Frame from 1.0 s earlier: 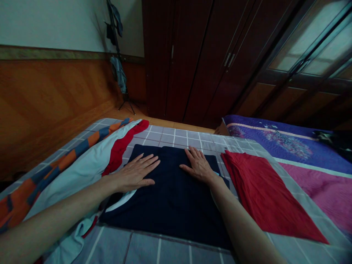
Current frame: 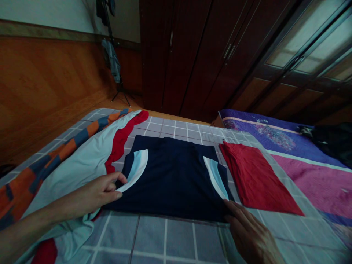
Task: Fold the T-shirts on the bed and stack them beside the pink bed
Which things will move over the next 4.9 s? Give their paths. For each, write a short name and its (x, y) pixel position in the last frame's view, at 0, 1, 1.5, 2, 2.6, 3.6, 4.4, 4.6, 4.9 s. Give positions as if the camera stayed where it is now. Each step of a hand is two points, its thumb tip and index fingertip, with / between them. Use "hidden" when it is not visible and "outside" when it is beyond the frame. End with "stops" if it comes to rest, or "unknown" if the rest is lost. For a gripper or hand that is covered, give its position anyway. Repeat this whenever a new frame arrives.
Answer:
navy T-shirt with light blue trim: (173, 176) (173, 178) (149, 177) (140, 164) (131, 179) (136, 176) (135, 169) stops
left hand: (124, 193)/(128, 188) (151, 175)/(156, 159) (129, 141)/(132, 142) (132, 154)/(133, 142) (135, 154)/(137, 143) (139, 136)/(140, 132) (147, 147)/(149, 138) stops
right hand: (235, 222)/(225, 219) (221, 195)/(229, 200) (187, 160)/(186, 154) (121, 186)/(118, 177) (157, 139)/(161, 131) (148, 162)/(154, 144) (136, 179)/(143, 154) (106, 239)/(105, 193) (104, 256)/(94, 223)

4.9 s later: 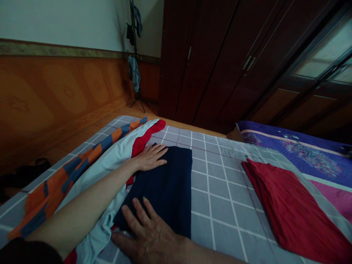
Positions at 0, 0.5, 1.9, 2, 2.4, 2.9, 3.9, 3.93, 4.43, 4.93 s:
navy T-shirt with light blue trim: (164, 189) (164, 189) (161, 192) (162, 192) (166, 196) (214, 232) (265, 243) (275, 242) (311, 215) (305, 215)
left hand: (165, 161)/(168, 150) (171, 171)/(174, 155) (159, 150)/(160, 144) (158, 149)/(159, 144) (158, 152)/(158, 149) (183, 177)/(181, 169) (233, 180)/(229, 172) (239, 178)/(235, 170) (294, 165)/(291, 156) (253, 181)/(261, 177)
right hand: outside/(112, 238) (163, 181)/(175, 159) (189, 219)/(190, 213) (187, 221)/(192, 220) (199, 223)/(208, 228) (273, 257)/(271, 251) outside/(324, 263) outside/(336, 263) outside outside

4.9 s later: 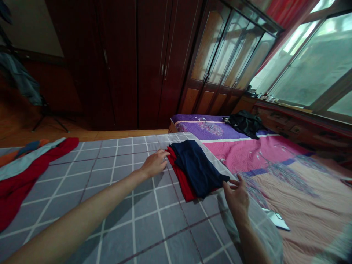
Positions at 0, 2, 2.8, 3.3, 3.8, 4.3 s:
navy T-shirt with light blue trim: (197, 169) (195, 164) (196, 169) (197, 169) (201, 167) (141, 136)
left hand: (165, 163)/(171, 157) (182, 155)/(185, 151) (179, 151)/(174, 147) (176, 157)/(175, 149) (186, 174)/(187, 175) (192, 184)/(186, 167)
right hand: (222, 180)/(231, 174) (196, 141)/(196, 145) (184, 143)/(180, 146) (181, 149)/(179, 150) (184, 149)/(181, 148) (186, 151)/(191, 145)

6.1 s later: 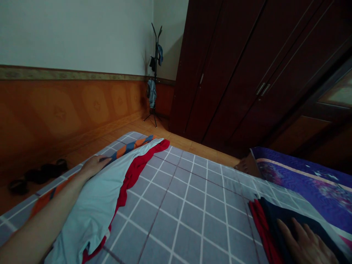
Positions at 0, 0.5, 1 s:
orange and blue striped T-shirt: (105, 160) (101, 156) (127, 162)
left hand: (112, 157)/(109, 158) (101, 146)/(97, 151) (118, 140)/(123, 147)

